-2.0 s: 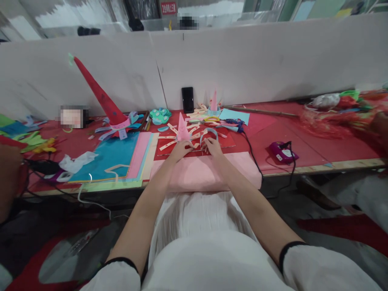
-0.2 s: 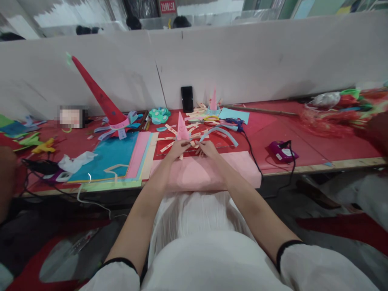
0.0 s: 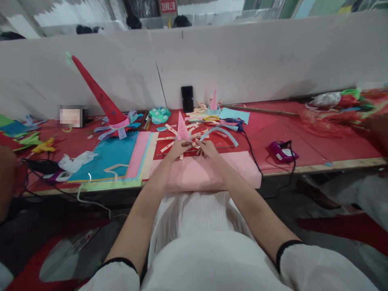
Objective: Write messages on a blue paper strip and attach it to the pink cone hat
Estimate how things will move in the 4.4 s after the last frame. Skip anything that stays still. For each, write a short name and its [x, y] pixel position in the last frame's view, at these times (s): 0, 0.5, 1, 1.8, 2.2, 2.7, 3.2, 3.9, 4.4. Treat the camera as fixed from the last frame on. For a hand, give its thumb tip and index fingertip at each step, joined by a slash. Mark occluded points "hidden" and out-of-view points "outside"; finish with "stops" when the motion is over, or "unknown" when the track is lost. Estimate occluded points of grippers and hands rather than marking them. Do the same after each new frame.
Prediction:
light blue paper strip: [220, 129] [220, 129] [221, 129] [228, 132] stops
left hand: [193, 146]/[194, 144] [192, 145]/[193, 143] [190, 144]/[193, 143] [192, 144]/[194, 141] [193, 146]/[194, 144] [193, 147]/[194, 145] [193, 144]/[193, 143] [186, 140]/[182, 129] [188, 144]/[183, 130]
right hand: [195, 140]/[195, 147] [192, 147]/[195, 148] [192, 149]/[196, 149] [194, 145]/[194, 146] [194, 147]/[193, 147] [194, 148]/[192, 147] [194, 146]/[193, 145] [204, 135]/[202, 141] [208, 136]/[204, 141]

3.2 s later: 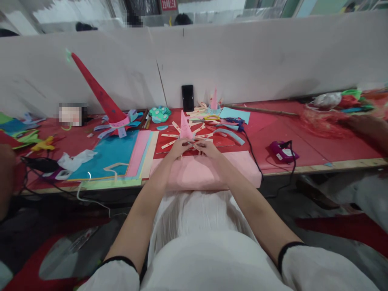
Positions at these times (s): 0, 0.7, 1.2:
left hand: [193, 144]/[193, 142] [186, 140]/[182, 129] [188, 144]/[183, 130]
right hand: [194, 146]/[193, 144] [204, 135]/[202, 140] [208, 135]/[204, 141]

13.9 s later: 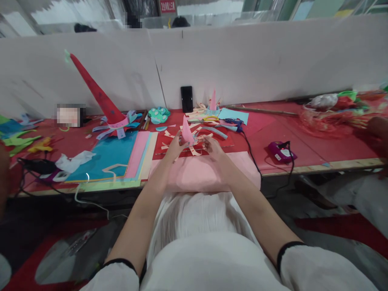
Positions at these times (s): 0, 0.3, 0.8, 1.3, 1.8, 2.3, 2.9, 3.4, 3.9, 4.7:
light blue paper strip: [215, 131] [215, 131] [215, 131] [215, 130] [223, 127] [224, 126] [224, 126] [224, 127] [229, 126] [199, 132]
left hand: [189, 143]/[183, 130] [188, 145]/[184, 133] [187, 147]/[185, 134] [184, 145]/[181, 130] [186, 144]/[191, 139] [193, 150]/[197, 144] [196, 144]/[193, 143] [196, 145]/[194, 142] [191, 145]/[188, 143] [192, 140]/[192, 141]
right hand: [204, 136]/[202, 137] [207, 135]/[205, 137] [220, 136]/[218, 133] [221, 132]/[224, 130] [225, 136]/[232, 129] [224, 136]/[231, 129] [224, 137]/[229, 129] [227, 136]/[233, 130] [234, 135]/[242, 128] [197, 145]/[191, 143]

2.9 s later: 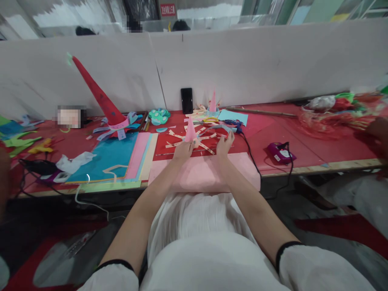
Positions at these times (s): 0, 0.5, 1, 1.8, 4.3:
light blue paper strip: [224, 127] [225, 127] [229, 127] [200, 132] [196, 134]
left hand: [196, 145]/[193, 144] [196, 146]/[195, 143] [191, 146]/[189, 143] [193, 141]/[192, 142] [173, 133]/[175, 134]
right hand: [224, 137]/[229, 130] [227, 137]/[233, 130] [234, 135]/[242, 129] [197, 146]/[192, 143] unknown

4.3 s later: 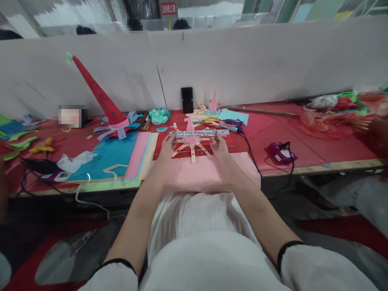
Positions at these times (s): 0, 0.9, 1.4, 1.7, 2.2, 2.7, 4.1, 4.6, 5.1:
light blue paper strip: [196, 133] [192, 136] [198, 139] [198, 146] [194, 151] [193, 151] [189, 142] stops
left hand: [173, 132]/[175, 134] [173, 132]/[175, 131] [179, 134]/[179, 135] [184, 137]/[185, 138] [192, 149]/[190, 151] [193, 148]/[191, 151] [179, 127]/[182, 130] unknown

